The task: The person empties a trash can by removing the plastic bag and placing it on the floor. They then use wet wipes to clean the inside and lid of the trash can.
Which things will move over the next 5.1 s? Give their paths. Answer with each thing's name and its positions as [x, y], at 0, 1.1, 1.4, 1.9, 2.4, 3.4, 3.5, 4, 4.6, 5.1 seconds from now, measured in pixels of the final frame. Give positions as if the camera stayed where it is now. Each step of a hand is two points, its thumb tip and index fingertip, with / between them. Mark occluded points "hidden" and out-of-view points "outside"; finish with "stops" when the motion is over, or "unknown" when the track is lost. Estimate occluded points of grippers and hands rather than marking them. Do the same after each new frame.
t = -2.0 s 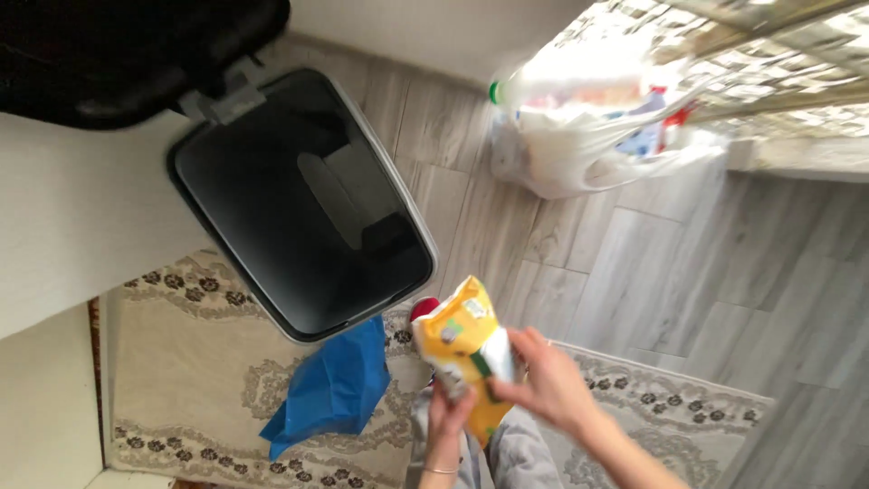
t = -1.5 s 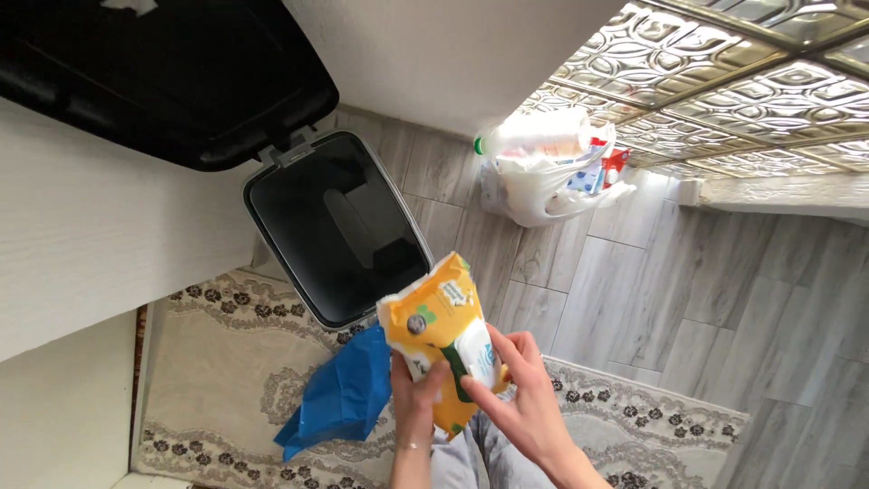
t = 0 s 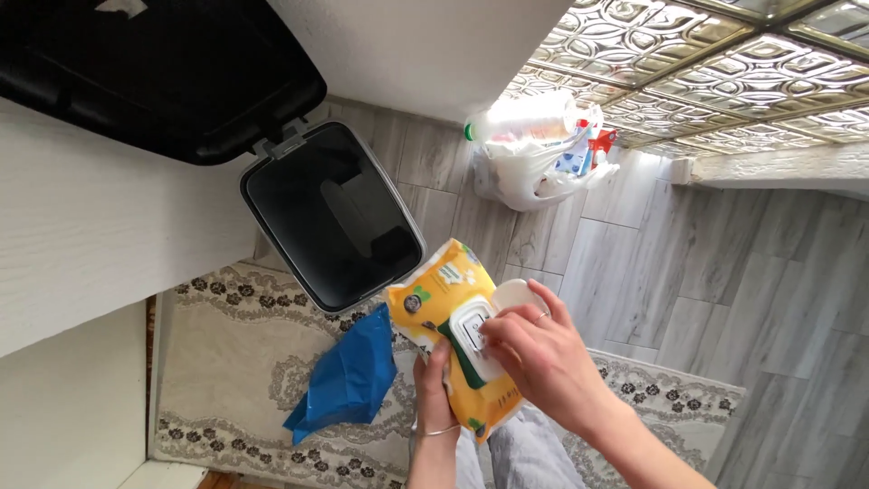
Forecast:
yellow wet wipes pack: [456, 337] [463, 353] [471, 358] [477, 336] [489, 302] [511, 326] [509, 334] [528, 287] [533, 271] [533, 271]
white wet wipe: hidden [499, 345] [510, 353] [540, 376] [716, 424] hidden hidden hidden [506, 306] [484, 310]
left hand: [445, 340]/[452, 317] [464, 369]/[448, 343] [473, 372]/[455, 340] [466, 346]/[459, 323] [487, 310]/[477, 295] [519, 312]/[504, 295] [518, 316]/[505, 308] [482, 338]/[476, 343] [503, 308]/[502, 305] [478, 319]/[482, 321]
right hand: [488, 339]/[487, 335] [490, 359]/[499, 355] [514, 363]/[522, 372] [577, 405]/[579, 412] [765, 447]/outside [515, 327]/[526, 320] [513, 329]/[525, 325] [541, 286]/[566, 289] [565, 294]/[536, 292] [493, 324]/[491, 323]

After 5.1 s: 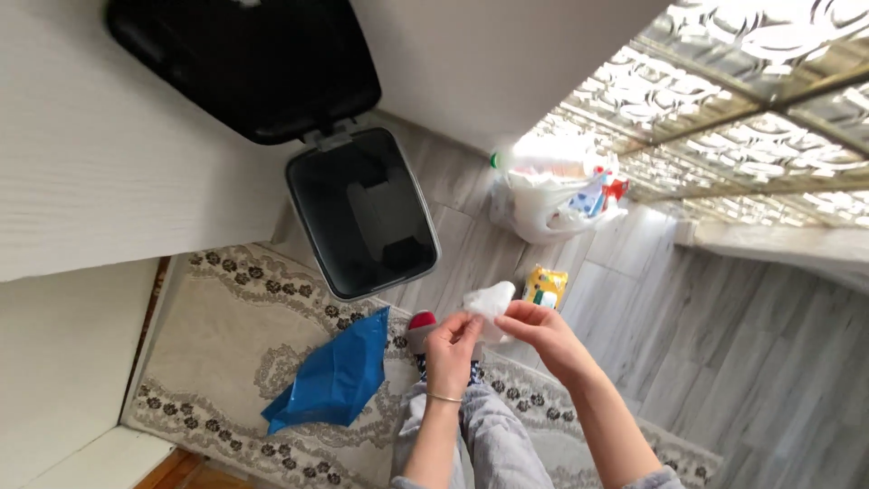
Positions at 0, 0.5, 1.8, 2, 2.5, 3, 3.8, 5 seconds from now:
white wet wipe: [489, 307] [458, 328] [370, 244] [365, 255] [364, 263] [363, 281] [267, 102] [284, 132]
left hand: [481, 316]/[484, 319] [428, 330]/[432, 333] [277, 319]/[282, 305] [289, 298]/[292, 282] [317, 233]/[289, 213] [293, 211]/[272, 187] [241, 127]/[213, 98] [233, 119]/[218, 95]
right hand: [496, 318]/[493, 319] [487, 300]/[494, 296] [363, 282]/[372, 260] [365, 284]/[376, 262] [367, 283]/[374, 270] [373, 279]/[375, 281] [283, 102]/[257, 83] [285, 159]/[276, 141]

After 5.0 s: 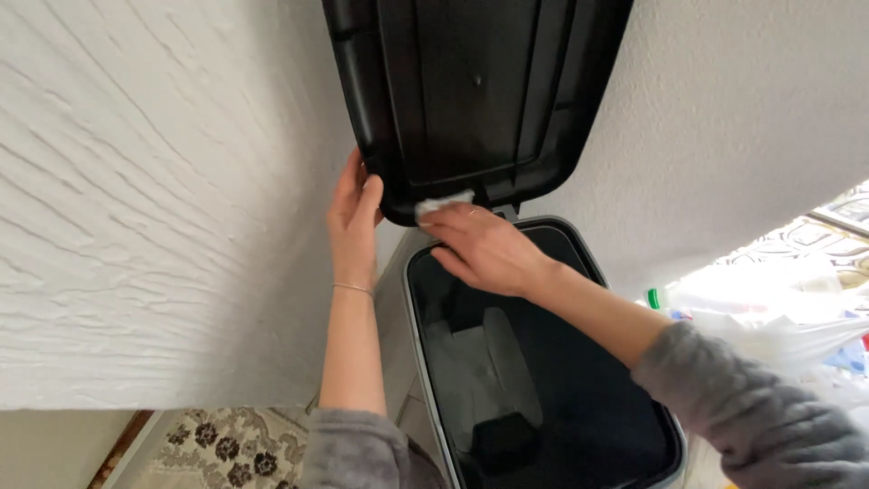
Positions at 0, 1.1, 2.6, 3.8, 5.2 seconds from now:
white wet wipe: [443, 205] [478, 240] [469, 185] [548, 183] [465, 334]
gray trash can with black lid: [540, 367] [533, 368] [523, 368] [539, 369] [534, 325]
left hand: [376, 175]/[359, 146] [389, 176]/[394, 176] [381, 183]/[387, 174] [381, 183]/[382, 182] [479, 230]/[463, 245]
right hand: [433, 247]/[423, 220] [478, 282]/[470, 246] [482, 197]/[480, 183] [551, 196]/[545, 190] [468, 340]/[467, 346]

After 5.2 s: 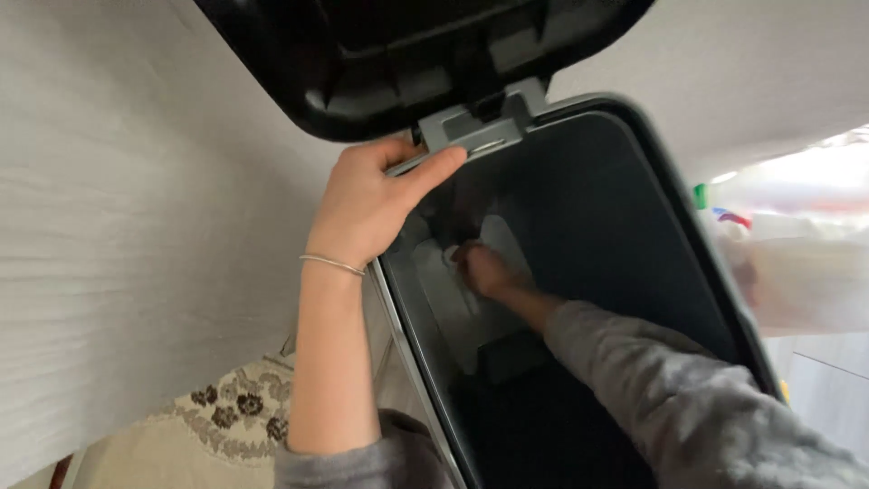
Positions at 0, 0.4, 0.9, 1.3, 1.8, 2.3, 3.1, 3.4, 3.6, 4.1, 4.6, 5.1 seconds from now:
white wet wipe: [454, 254] [461, 361] [438, 312] [431, 246] [423, 253] [449, 245] [496, 231] [490, 241] [472, 248] [483, 246] [497, 247] [497, 219]
gray trash can with black lid: [570, 312] [561, 293] [556, 293] [562, 289] [556, 294] [553, 296] [563, 311] [564, 307] [564, 306] [561, 311] [562, 304] [564, 298]
left hand: [472, 150]/[444, 169] [457, 153]/[445, 175] [456, 150]/[443, 178] stops
right hand: [458, 262]/[458, 268] [477, 376]/[471, 373] [454, 333]/[446, 321] [437, 283]/[430, 263] [434, 285]/[431, 267] [464, 282]/[474, 282] [476, 280]/[485, 263] [453, 291]/[475, 247] [450, 293]/[462, 262] [466, 297]/[475, 255] [463, 279]/[481, 258] [486, 247]/[489, 230]

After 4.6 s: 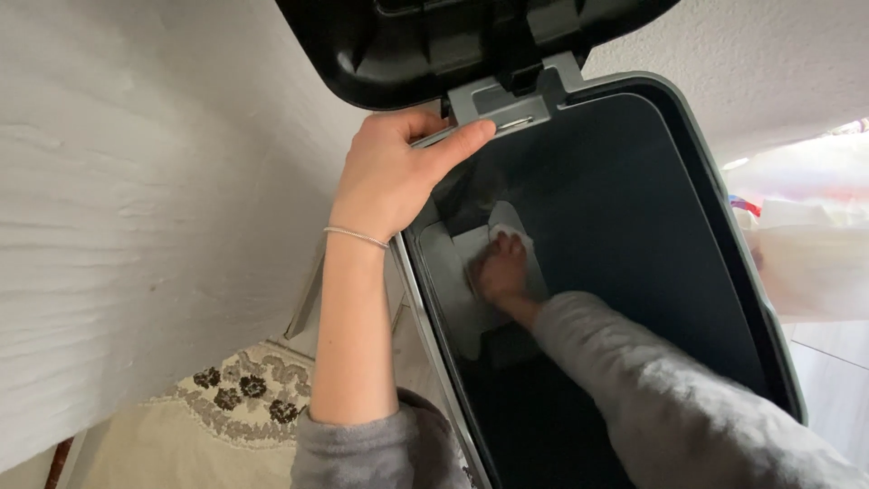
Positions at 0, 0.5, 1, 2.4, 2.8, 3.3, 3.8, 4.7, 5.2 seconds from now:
white wet wipe: [505, 234] [505, 206] hidden [481, 332] [522, 327] [694, 360] [602, 246] [511, 251] [490, 253]
gray trash can with black lid: [591, 288] [593, 282] [587, 287] [603, 320] [608, 349] [608, 349] [663, 334] [609, 254] [601, 257]
left hand: [490, 126]/[472, 148] [492, 125]/[473, 153] [489, 125]/[469, 151] [512, 141]/[484, 165] [458, 241]/[392, 206] [697, 425]/[666, 393] [607, 232]/[593, 217] [438, 245]/[432, 241] [487, 252]/[484, 248]
right hand: [471, 265]/[489, 245] [493, 233]/[496, 217] [513, 294]/[529, 287] [475, 322]/[469, 321] [539, 329]/[521, 310] [681, 357]/[694, 333] [804, 307]/[825, 247] [706, 258]/[771, 189] [692, 265]/[767, 197]

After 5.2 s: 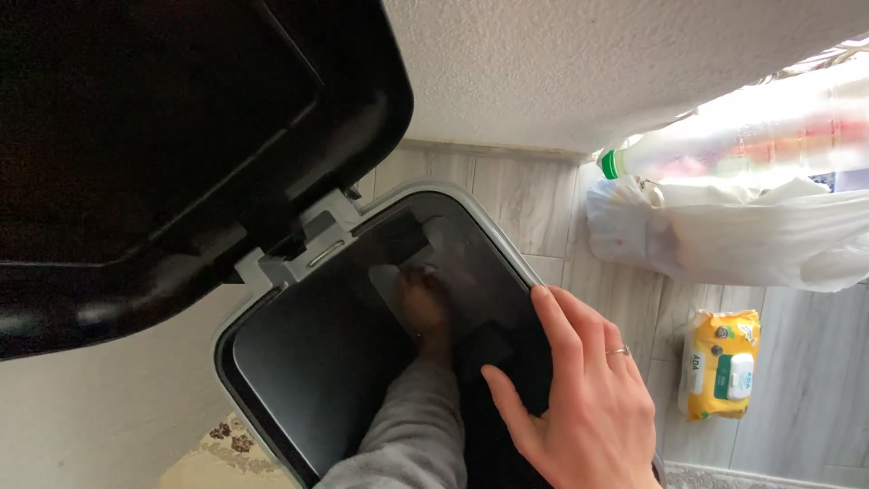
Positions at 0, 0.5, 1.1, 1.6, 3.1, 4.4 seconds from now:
white wet wipe: [426, 274] [432, 249] [438, 221] hidden hidden [527, 348]
gray trash can with black lid: [414, 367] [406, 356] [407, 355] [421, 368] [413, 377] [420, 412]
left hand: [422, 275]/[421, 270] [456, 298]/[446, 281] [454, 244]/[441, 222] [491, 301]/[490, 300] [505, 333]/[507, 324] [540, 344]/[538, 334]
right hand: [491, 366]/[544, 291] [487, 360]/[545, 288] [487, 371]/[542, 285] [611, 352]/[578, 282] [598, 372]/[572, 293] [600, 364]/[564, 297]

